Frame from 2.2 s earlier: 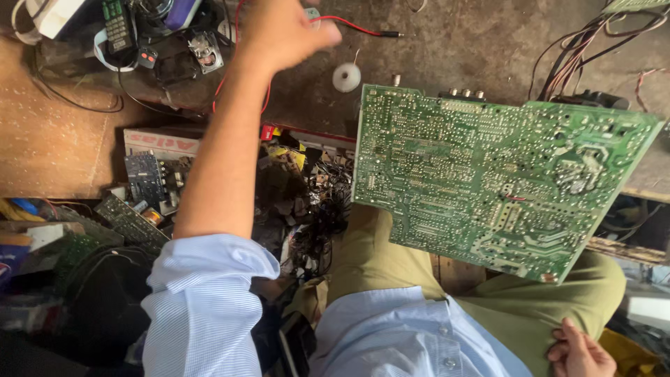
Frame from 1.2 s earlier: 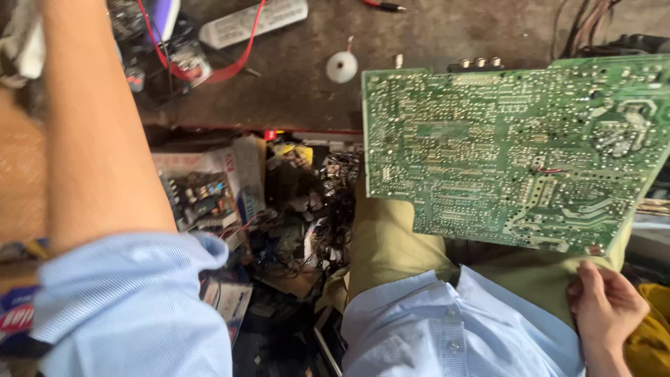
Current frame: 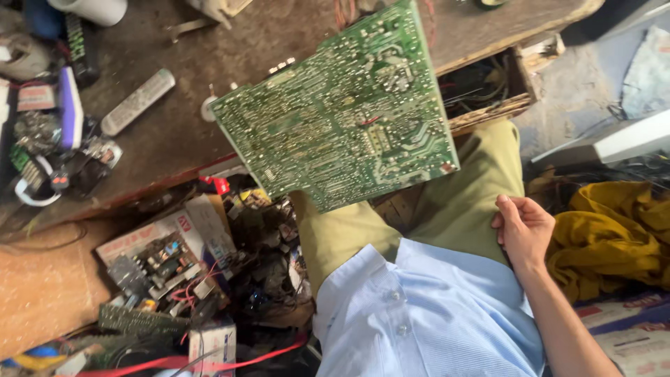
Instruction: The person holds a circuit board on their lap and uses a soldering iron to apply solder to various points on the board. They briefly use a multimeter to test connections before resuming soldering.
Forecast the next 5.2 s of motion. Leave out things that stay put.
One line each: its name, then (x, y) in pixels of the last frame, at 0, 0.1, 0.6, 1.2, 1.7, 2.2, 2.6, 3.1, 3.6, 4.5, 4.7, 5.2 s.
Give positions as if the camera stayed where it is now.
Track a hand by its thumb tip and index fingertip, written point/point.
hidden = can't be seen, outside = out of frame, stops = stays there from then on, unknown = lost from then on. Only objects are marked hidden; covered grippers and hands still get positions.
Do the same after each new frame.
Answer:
analog multimeter: hidden (41, 290) (447, 176) (481, 147) (503, 129) (514, 95) (441, 102) (311, 87) (318, 103) (307, 110) stops
red test probe with lead: hidden hidden hidden (308, 265) (295, 222) (305, 231) (291, 244) (225, 286) (292, 221) (292, 210) (280, 220) (484, 188)
black test probe with lead: hidden hidden hidden hidden (287, 217) (270, 250) (251, 285) (218, 347) (300, 208) (284, 198) (260, 208) (431, 161)
left hand: (169, 280)/(137, 246) (199, 296)/(162, 248) (452, 248)/(389, 168) (304, 241)/(304, 234) (294, 212)/(282, 198) (311, 215)/(293, 197) (286, 229)/(273, 214) (221, 319)/(213, 311) (242, 221)/(281, 201) (193, 281)/(265, 210) (192, 342)/(289, 258) (462, 247)/(456, 212)
right hand: (501, 193)/(497, 204) (506, 192)/(499, 201) (444, 206)/(460, 163) (623, 141)/(605, 98) (539, 146)/(518, 126) (551, 112)/(524, 98) (467, 124)/(473, 74) (344, 91)/(356, 19) (354, 108)/(375, 58) (413, 188)/(416, 157) (377, 246)/(371, 176) (459, 164)/(458, 163)

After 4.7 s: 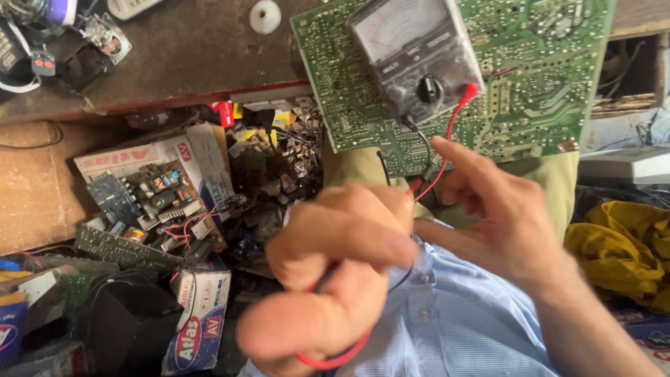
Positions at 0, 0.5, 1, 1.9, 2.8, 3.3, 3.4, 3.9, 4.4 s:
red test probe with lead: (410, 191) (600, 194) (580, 247) (638, 168) (582, 68) (591, 64) (593, 62) (597, 59) (602, 51)
black test probe with lead: (383, 168) (537, 148) (505, 184) (503, 105) (512, 87) (517, 81) (518, 82) (521, 81) (529, 79)
left hand: (277, 328)/(407, 240) (531, 248)/(560, 214) (492, 202)/(480, 155) (527, 97)/(531, 74) (536, 69)/(536, 49) (541, 65)/(541, 47) (541, 67)/(541, 47) (545, 67)/(544, 47) (549, 66)/(550, 47)
right hand: (425, 225)/(442, 147) (581, 160)/(567, 157) (556, 235)/(541, 230) (625, 164)/(640, 161) (570, 65)/(585, 57) (576, 56)/(625, 39) (577, 57)/(626, 40) (579, 55)/(614, 45) (579, 46)/(601, 44)

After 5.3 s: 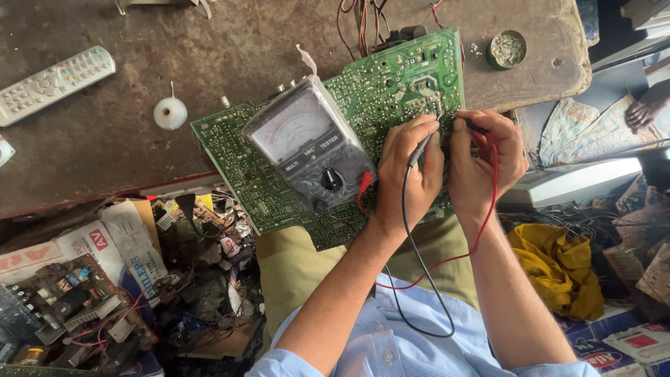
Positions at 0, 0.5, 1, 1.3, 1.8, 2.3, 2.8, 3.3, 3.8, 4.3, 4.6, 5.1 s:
analog multimeter: (310, 145) (310, 145) (310, 145) (310, 145) (395, 220) (458, 374) (431, 168) (304, 194) (47, 60) (19, 58) outside outside
red test probe with lead: (474, 127) (521, 180) (569, 257) (515, 284) (516, 283) (518, 282) (520, 281) hidden hidden hidden hidden hidden
black test probe with lead: (420, 149) (465, 177) (556, 266) (503, 284) hidden hidden hidden hidden hidden hidden hidden hidden
left hand: (436, 136)/(431, 124) (460, 173)/(469, 152) (301, 164)/(351, 114) (302, 126)/(358, 90) (359, 229)/(360, 182) (467, 296)/(495, 304) (420, 259)/(344, 135) (272, 198)/(247, 172) (72, 76)/outside unknown
right hand: (460, 122)/(478, 119) (510, 167)/(519, 153) (539, 236)/(539, 234) (508, 282)/(500, 253) (398, 294)/(408, 242) (495, 246)/(496, 228) (470, 332)/(455, 300) (360, 228)/(329, 202) (403, 299)/(394, 265) (441, 313)/(450, 331) (442, 285)/(445, 323) (444, 282)/(443, 322)

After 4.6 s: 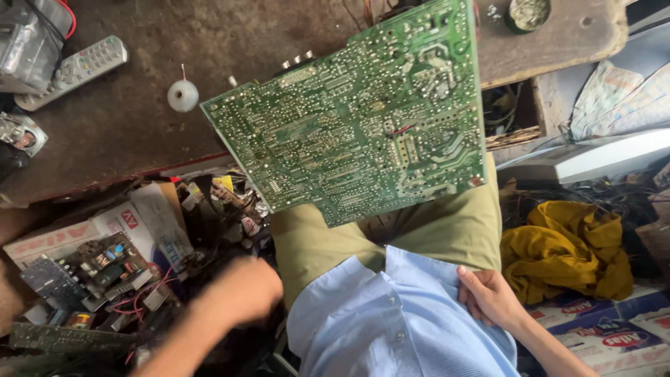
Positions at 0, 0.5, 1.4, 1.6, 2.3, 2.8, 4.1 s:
white solder wire spool: (182, 95) (182, 95) (182, 95) (182, 95) (182, 95) (182, 95) (179, 61)
left hand: (263, 296)/(269, 293) (293, 337)/(301, 328) (289, 333)/(295, 330) (287, 334)/(294, 329) (289, 332)/(298, 328) (287, 283)/(293, 286) (196, 69)/(161, 27)
right hand: (458, 263)/(461, 300) (461, 260)/(459, 299) (456, 260)/(456, 297) (454, 258)/(455, 296) (418, 239)/(424, 246) (384, 129)/(392, 127) (656, 186)/outside

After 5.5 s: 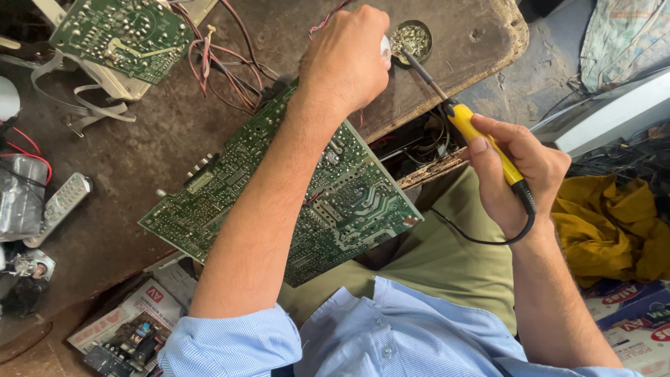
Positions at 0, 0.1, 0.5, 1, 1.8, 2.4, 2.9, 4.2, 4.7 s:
white solder wire spool: (384, 47) (385, 47) (386, 43) (309, 151) (298, 177) (283, 182) (282, 194) (250, 165) (245, 209)
yellow soldering iron: (467, 126) (466, 125) (475, 124) (496, 188) (484, 211) (502, 208) (482, 217) (480, 236) (479, 279)
left hand: (380, 57)/(376, 45) (380, 57)/(376, 44) (385, 46)/(382, 32) (305, 159)/(296, 120) (308, 184)/(292, 149) (292, 189)/(281, 156) (264, 191)/(294, 180) (252, 167)/(257, 150) (247, 209)/(247, 192)
right hand: (482, 136)/(479, 121) (483, 135)/(479, 121) (499, 137)/(492, 130) (534, 218)/(529, 195) (520, 249)/(515, 223) (529, 248)/(531, 221) (522, 250)/(510, 226) (507, 281)/(493, 243) (483, 310)/(486, 281)

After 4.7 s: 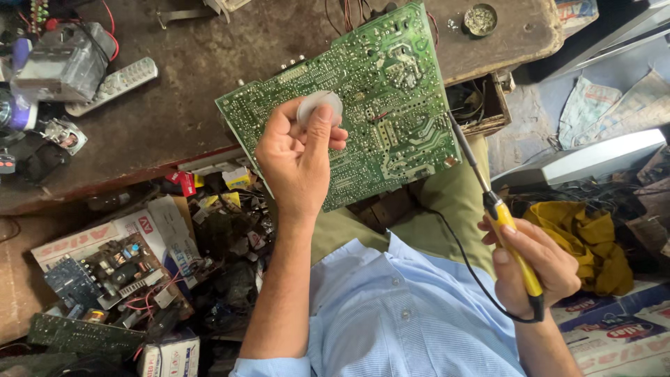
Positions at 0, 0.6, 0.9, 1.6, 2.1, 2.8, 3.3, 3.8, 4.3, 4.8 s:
white solder wire spool: (319, 110) (343, 92) (371, 88) (383, 89) stops
yellow soldering iron: (500, 218) (505, 183) (500, 167) (488, 152) (472, 146) (465, 135) (464, 135) (465, 135) (458, 146) (465, 143)
left hand: (323, 109)/(321, 100) (343, 91)/(337, 86) (370, 85)/(360, 91) (385, 83)/(375, 89) stops
right hand: (500, 245)/(506, 221) (495, 207)/(512, 188) (491, 188)/(503, 174) (490, 166)/(508, 149) (478, 156)/(489, 138) (471, 145)/(478, 130) (469, 145)/(478, 130) (470, 145)/(479, 130) (466, 154)/(470, 141) (476, 149)/(477, 136)

